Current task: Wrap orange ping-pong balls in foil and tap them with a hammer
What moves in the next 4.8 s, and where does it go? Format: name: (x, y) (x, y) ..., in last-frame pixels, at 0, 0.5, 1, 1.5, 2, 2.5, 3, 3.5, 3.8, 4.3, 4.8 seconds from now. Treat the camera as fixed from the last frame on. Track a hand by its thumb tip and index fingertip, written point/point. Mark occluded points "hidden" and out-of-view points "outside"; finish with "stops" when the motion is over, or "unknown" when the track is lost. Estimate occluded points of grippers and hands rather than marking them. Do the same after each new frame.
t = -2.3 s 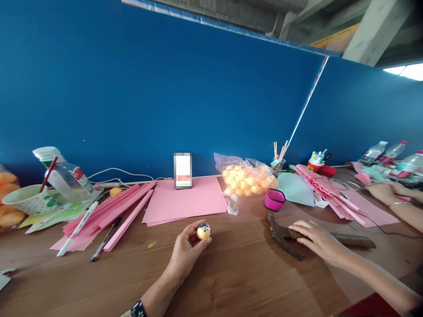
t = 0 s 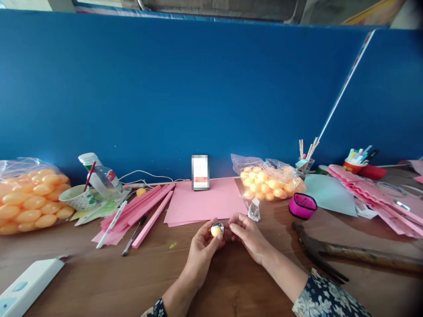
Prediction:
right hand: (229, 226)/(231, 226) (227, 227)/(227, 229) (232, 219)/(231, 225) (230, 223)/(229, 225) (229, 225)/(228, 226) (228, 228)/(228, 230) (225, 232)/(225, 235) stops

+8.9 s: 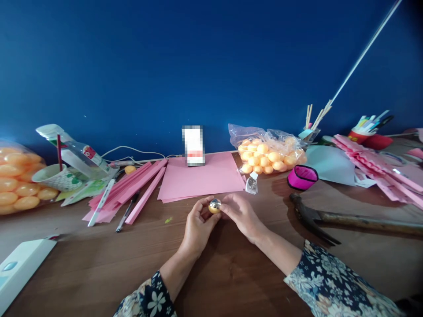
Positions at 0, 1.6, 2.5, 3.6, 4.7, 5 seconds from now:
orange ping-pong ball with silver covering: (214, 206) (213, 206) (212, 207) (218, 212) stops
claw hammer with wooden handle: (344, 220) (367, 232) hidden (262, 253) (266, 253) (273, 255)
left hand: (221, 213)/(214, 198) (209, 203)/(212, 198) (209, 205)/(210, 194) (223, 220)/(221, 200) (225, 219)/(224, 203) (223, 216)/(223, 201)
right hand: (221, 204)/(223, 204) (326, 217)/(322, 210) unknown

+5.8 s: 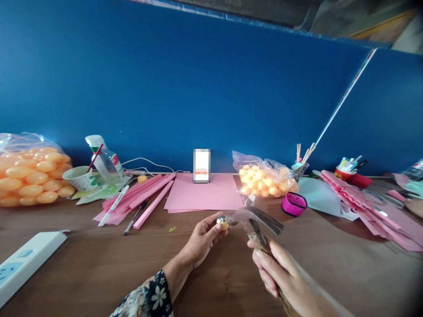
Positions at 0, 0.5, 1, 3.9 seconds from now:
orange ping-pong ball with silver covering: (223, 223) (223, 225) (224, 225) (216, 215)
claw hammer with wooden handle: (264, 247) (256, 246) (261, 247) (292, 232)
right hand: (258, 248)/(249, 244) (256, 248)/(247, 245) (256, 249)/(247, 246) (211, 230)/(214, 209)

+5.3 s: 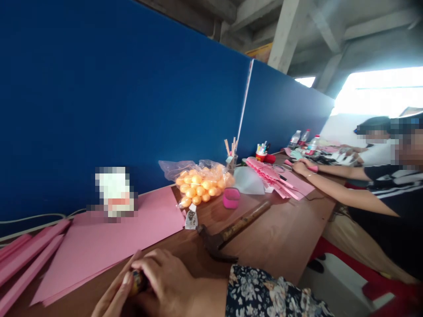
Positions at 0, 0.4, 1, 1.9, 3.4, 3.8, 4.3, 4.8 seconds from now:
claw hammer with wooden handle: (232, 230) (232, 230) (232, 230) (232, 230) (227, 276) (198, 297) (192, 302) (192, 302)
right hand: (135, 305)/(134, 265) (142, 294)/(131, 272) (143, 287)/(128, 269) (143, 275)/(138, 258) (233, 283)/(228, 262) (194, 308)/(192, 288) (190, 315)/(190, 297) outside/(189, 298)

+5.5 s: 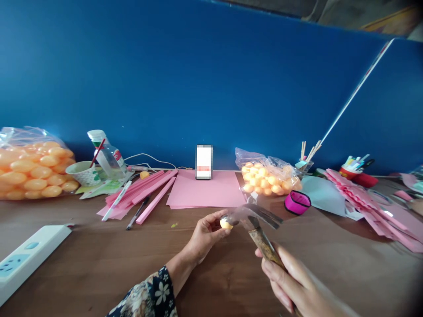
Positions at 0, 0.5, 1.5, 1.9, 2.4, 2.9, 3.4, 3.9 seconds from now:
left hand: (231, 231)/(229, 211) (231, 230)/(226, 209) (231, 233)/(229, 214) (231, 234)/(229, 214) (230, 229)/(227, 213) (228, 227)/(228, 213) (224, 223)/(228, 212) (225, 224)/(225, 214)

